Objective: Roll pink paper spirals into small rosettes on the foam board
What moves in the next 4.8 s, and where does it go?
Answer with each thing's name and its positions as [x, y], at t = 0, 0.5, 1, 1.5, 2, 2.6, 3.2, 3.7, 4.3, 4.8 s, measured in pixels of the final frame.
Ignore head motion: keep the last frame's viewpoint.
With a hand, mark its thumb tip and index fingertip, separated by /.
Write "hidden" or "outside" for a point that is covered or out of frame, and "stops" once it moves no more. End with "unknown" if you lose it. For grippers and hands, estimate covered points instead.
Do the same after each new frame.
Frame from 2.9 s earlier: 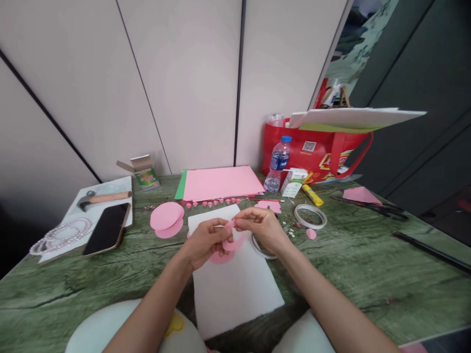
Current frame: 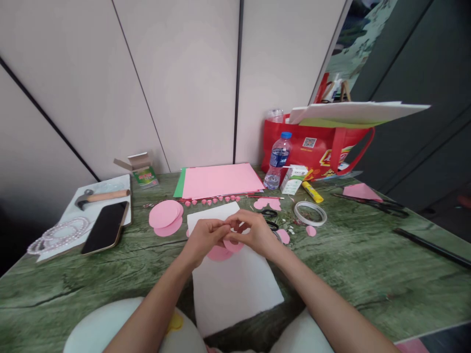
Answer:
pink paper spiral strip: [233, 238] [231, 240] [229, 232] [229, 230] [228, 227] [229, 231] [226, 223] stops
left hand: [235, 227]/[237, 229] [233, 227]/[229, 215] [234, 227]/[231, 230] [231, 223]/[233, 227] [233, 222]/[233, 227] [232, 224]/[234, 228] [224, 217]/[224, 218] [226, 218]/[225, 217] [232, 224]/[230, 222] [233, 225]/[230, 224]
right hand: [227, 235]/[225, 228] [229, 234]/[223, 233] [231, 226]/[234, 223] [232, 223]/[232, 217] [232, 221]/[228, 217] [229, 228]/[229, 219] [229, 228]/[227, 222] [230, 225]/[230, 221] [233, 219]/[238, 212] [233, 222]/[234, 217]

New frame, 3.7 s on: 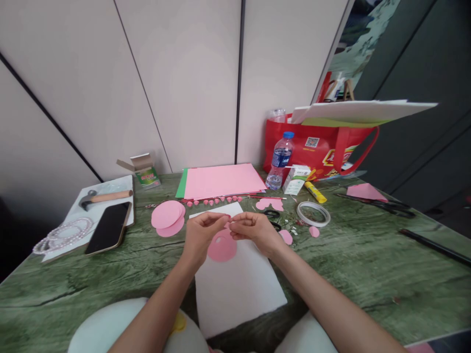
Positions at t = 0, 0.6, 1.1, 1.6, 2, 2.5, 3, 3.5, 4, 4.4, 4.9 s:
left hand: [228, 219]/[227, 217] [234, 224]/[233, 222] [235, 226]/[232, 224] [233, 227]/[231, 226] [234, 229]/[231, 226] [233, 231]/[235, 228] [236, 228]/[233, 213] [232, 224]/[230, 215] [229, 221]/[230, 217] [231, 220]/[227, 214] [232, 222]/[231, 218]
right hand: [232, 225]/[232, 221] [235, 219]/[240, 213] [235, 222]/[236, 217] [237, 225]/[235, 218] [237, 225]/[235, 219] [238, 227]/[231, 224] [236, 222]/[238, 217] [233, 224]/[233, 222] stops

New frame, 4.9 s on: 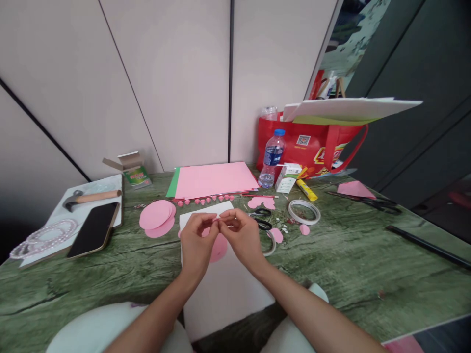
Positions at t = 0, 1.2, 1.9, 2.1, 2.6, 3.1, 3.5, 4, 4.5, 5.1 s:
thin roll of white tape: [261, 241] [261, 241] [261, 241] [261, 241] [261, 241] [261, 241] [261, 241] [261, 241] [261, 240] [215, 231]
small black-handled scissors: [258, 216] [258, 216] [258, 216] [257, 217] [254, 218] [260, 215] [256, 221] [259, 220] [260, 216] [239, 217]
left hand: [220, 222]/[219, 218] [222, 224]/[219, 213] [220, 224]/[223, 214] [218, 221]/[219, 212] [218, 220]/[217, 213] [216, 219]/[215, 213] [217, 224]/[218, 220] [216, 226]/[217, 222] [216, 225]/[217, 221] [214, 215]/[213, 209]
right hand: [219, 223]/[221, 219] [222, 221]/[223, 219] [225, 221]/[220, 218] [243, 217]/[238, 215] [266, 219]/[255, 213] [267, 215]/[257, 204] [266, 223]/[255, 210] [270, 225]/[260, 217] [270, 223]/[261, 216] [234, 217]/[232, 215]

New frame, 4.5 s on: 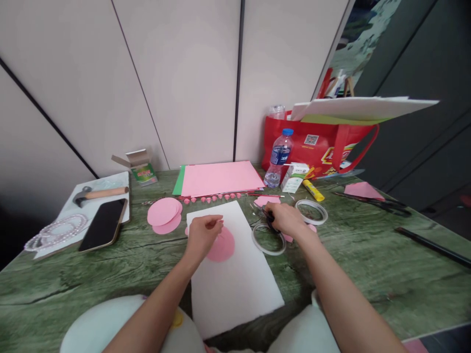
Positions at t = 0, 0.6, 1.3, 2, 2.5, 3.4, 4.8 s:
pink paper spiral strip: [222, 222] [219, 212] [213, 208] [217, 208] [212, 207] [199, 205] [205, 207]
thin roll of white tape: [269, 238] [229, 227] [219, 218] [229, 219] [225, 221] [220, 213] [217, 217]
small black-handled scissors: [266, 215] [248, 214] [253, 207] [257, 208] [250, 212] [240, 228] [253, 222]
left hand: [223, 222]/[224, 218] [223, 212]/[221, 206] [215, 212]/[215, 200] [218, 210]/[218, 200] [215, 211]/[215, 201] [201, 205]/[198, 196] [206, 215]/[207, 202]
right hand: [276, 222]/[267, 215] [243, 215]/[241, 212] [237, 216]/[242, 200] [246, 210]/[248, 203] [240, 213]/[240, 206] [220, 236]/[228, 230] [229, 225]/[239, 213]

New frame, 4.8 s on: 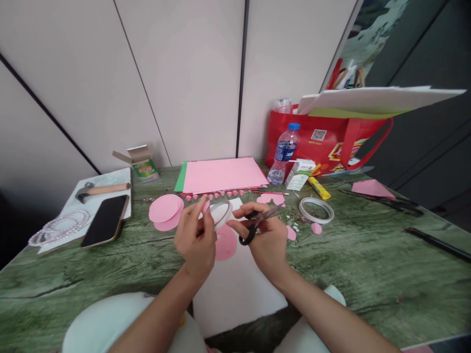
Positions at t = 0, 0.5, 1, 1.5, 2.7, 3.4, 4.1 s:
pink paper spiral strip: [206, 205] [211, 205] [211, 205] [212, 204] [192, 200] [200, 203] [200, 201]
thin roll of white tape: [219, 216] [218, 216] [218, 215] [218, 215] [207, 210] stops
small black-handled scissors: [257, 222] [253, 225] [253, 225] [252, 222] [233, 230] stops
left hand: [208, 213]/[208, 199] [211, 215]/[216, 200] [211, 215]/[216, 200] [212, 215]/[217, 200] [195, 206]/[192, 192] [202, 210]/[203, 195] [201, 209]/[202, 195]
right hand: [232, 224]/[242, 211] [229, 226]/[238, 213] [229, 226]/[236, 218] [227, 224]/[236, 218] [222, 241]/[227, 225] [218, 244]/[225, 236] [221, 243]/[229, 238]

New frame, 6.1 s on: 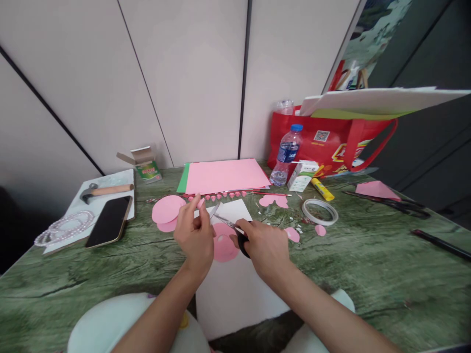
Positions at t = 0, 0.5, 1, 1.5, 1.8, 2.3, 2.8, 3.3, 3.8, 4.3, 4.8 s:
pink paper spiral strip: [201, 202] [203, 202] [245, 222] [268, 251] [224, 210] [225, 213] [226, 215] [231, 217] [234, 219] [233, 219] [230, 213]
thin roll of white tape: [212, 214] [212, 215] [245, 237] [265, 268] stops
small black-handled scissors: [235, 229] [238, 227] [263, 215] [259, 226] [250, 227] hidden hidden hidden hidden hidden hidden
small piece of white tape: hidden hidden [248, 207] [244, 226] [244, 229] [245, 229] [246, 230] [235, 216] [237, 217] [237, 217] [235, 212]
left hand: [204, 206]/[203, 195] [205, 205]/[205, 194] [242, 230]/[252, 219] [265, 250]/[275, 247] [228, 210]/[228, 205] [226, 213]/[229, 208] [224, 215]/[230, 211] [230, 219]/[236, 215] [233, 220]/[241, 217] [235, 220]/[239, 215] [231, 215]/[237, 208]
right hand: [238, 233]/[240, 232] [237, 234]/[244, 231] [271, 224]/[266, 215] [267, 223]/[256, 224] [253, 222]/[247, 221] [248, 225]/[247, 228] [251, 225]/[250, 230] [237, 221]/[238, 227] [237, 219]/[239, 225] [237, 220]/[238, 224] [236, 218]/[241, 212]

